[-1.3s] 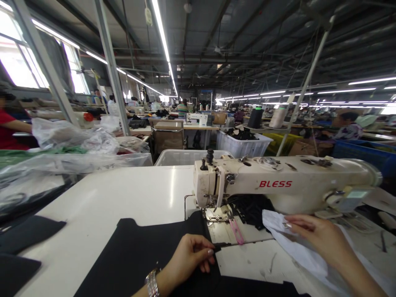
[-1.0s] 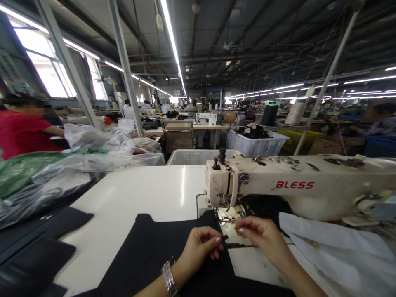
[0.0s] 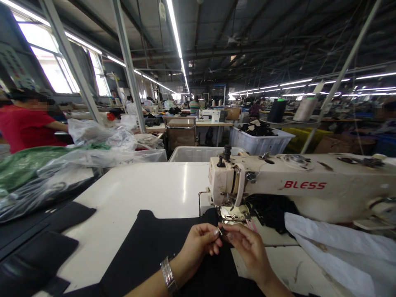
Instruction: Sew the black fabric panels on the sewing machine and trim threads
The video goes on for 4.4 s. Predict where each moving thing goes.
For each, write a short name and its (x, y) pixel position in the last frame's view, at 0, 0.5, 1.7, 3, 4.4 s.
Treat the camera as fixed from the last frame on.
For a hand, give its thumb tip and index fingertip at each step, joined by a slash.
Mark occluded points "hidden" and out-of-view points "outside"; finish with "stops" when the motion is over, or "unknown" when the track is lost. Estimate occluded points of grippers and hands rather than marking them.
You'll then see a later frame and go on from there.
short black strap: (221, 232) (224, 236) (223, 242) (222, 237) (223, 240)
small metal ring: (220, 232) (225, 235) (223, 242) (221, 238) (224, 242)
left hand: (221, 230)/(220, 237) (225, 234)/(222, 235) (226, 248)/(219, 245) (223, 239)/(222, 234) (224, 243)/(220, 240)
right hand: (227, 233)/(222, 229) (226, 230)/(227, 230) (222, 242)/(230, 245) (224, 239)/(221, 243) (223, 238)/(223, 243)

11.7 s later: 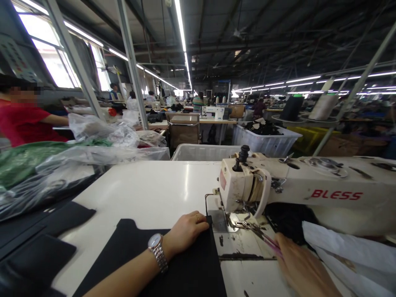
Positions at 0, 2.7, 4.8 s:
black fabric panel: (170, 274) (183, 133) hidden
black fabric panel: (34, 252) outside (100, 296)
pink thread snips: (265, 238) hidden (281, 250)
left hand: (206, 226)/(210, 229) outside/(14, 272) unknown
right hand: (281, 249)/(273, 245) (161, 73)/(162, 85) outside/(125, 276)

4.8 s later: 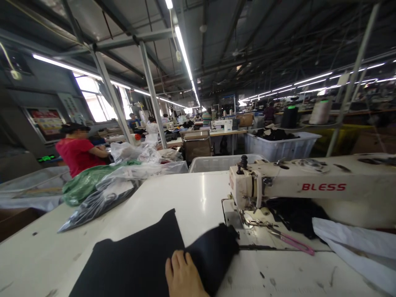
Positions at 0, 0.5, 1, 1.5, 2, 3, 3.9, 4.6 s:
black fabric panel: (155, 268) (180, 274) (214, 283) (219, 275) (220, 252) stops
pink thread snips: (291, 241) (291, 241) (291, 241) (283, 236) (285, 237) (291, 238) stops
short black strap: hidden hidden hidden hidden (281, 238) (280, 251) (276, 244) (271, 242)
small metal ring: hidden hidden hidden hidden hidden hidden (282, 244) (274, 240)

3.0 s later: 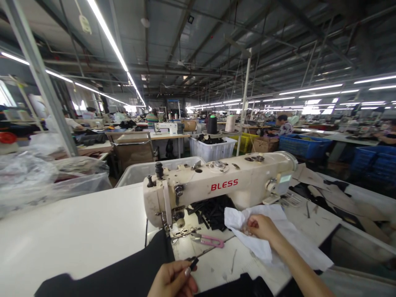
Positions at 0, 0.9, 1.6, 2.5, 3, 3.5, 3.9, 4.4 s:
short black strap: (193, 263) (185, 262) (182, 261) (182, 261) (183, 275) (178, 264) (180, 261) (180, 265)
small metal ring: hidden (190, 258) (185, 256) (187, 257) (180, 270) (174, 265) (176, 262) (179, 269)
left hand: (194, 267)/(197, 274) (182, 261)/(183, 271) (179, 258)/(182, 270) (177, 259)/(189, 264) (183, 282)/(177, 277) (176, 264)/(169, 269) (177, 261)/(169, 268) (179, 264)/(175, 258)
right hand: (253, 229)/(251, 230) (188, 258)/(190, 259) (187, 257)/(187, 260) (187, 255)/(189, 257) (182, 270)/(190, 274) (181, 267)/(182, 266) (181, 265)/(180, 265) (180, 264)/(181, 274)

